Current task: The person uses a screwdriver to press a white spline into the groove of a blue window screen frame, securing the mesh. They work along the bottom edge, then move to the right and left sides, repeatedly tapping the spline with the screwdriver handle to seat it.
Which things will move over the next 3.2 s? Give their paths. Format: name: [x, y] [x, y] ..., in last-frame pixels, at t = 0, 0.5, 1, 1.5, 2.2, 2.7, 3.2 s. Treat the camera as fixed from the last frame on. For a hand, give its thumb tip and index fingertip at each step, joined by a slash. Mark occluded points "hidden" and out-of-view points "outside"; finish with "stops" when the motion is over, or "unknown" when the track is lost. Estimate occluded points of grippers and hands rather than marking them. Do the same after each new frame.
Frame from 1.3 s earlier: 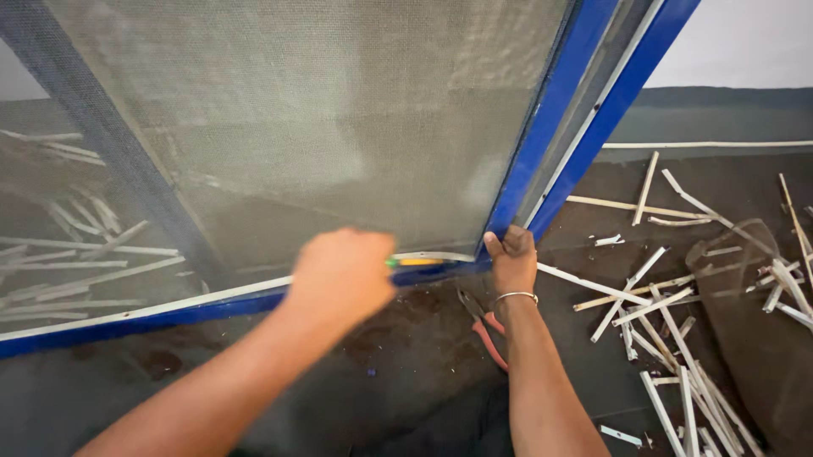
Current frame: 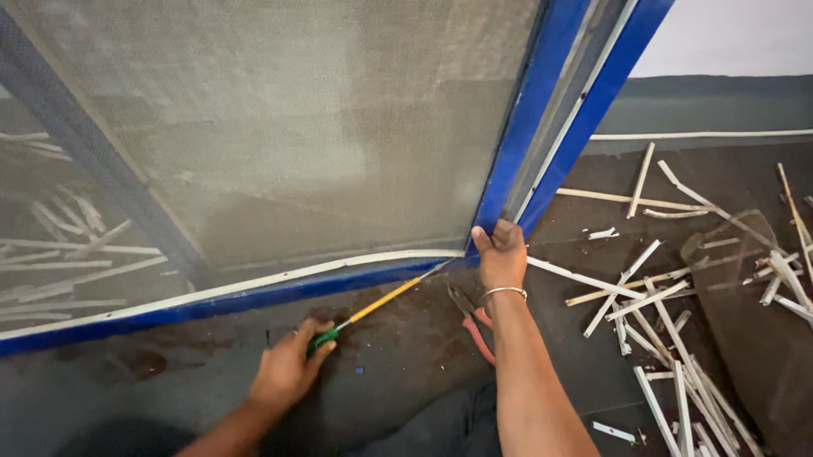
green-handled screwdriver with yellow shaft: [366, 311] [358, 285] [360, 287] [370, 290] [386, 313] [368, 296] [211, 366]
blue window screen frame with mesh: [290, 150] [295, 151] [282, 148] [278, 133] [290, 148] [281, 151] [269, 169]
left hand: [333, 342]/[327, 323] [331, 306]/[330, 282] [325, 310]/[323, 290] [330, 319]/[317, 307] [363, 349]/[341, 356] [343, 314]/[316, 321] [138, 411]/[140, 384]
right hand: [476, 230]/[493, 223] [473, 232]/[491, 225] [473, 230]/[491, 222] [474, 230]/[490, 224] [476, 235]/[490, 229] [486, 236]/[507, 232] [558, 239]/[603, 243]

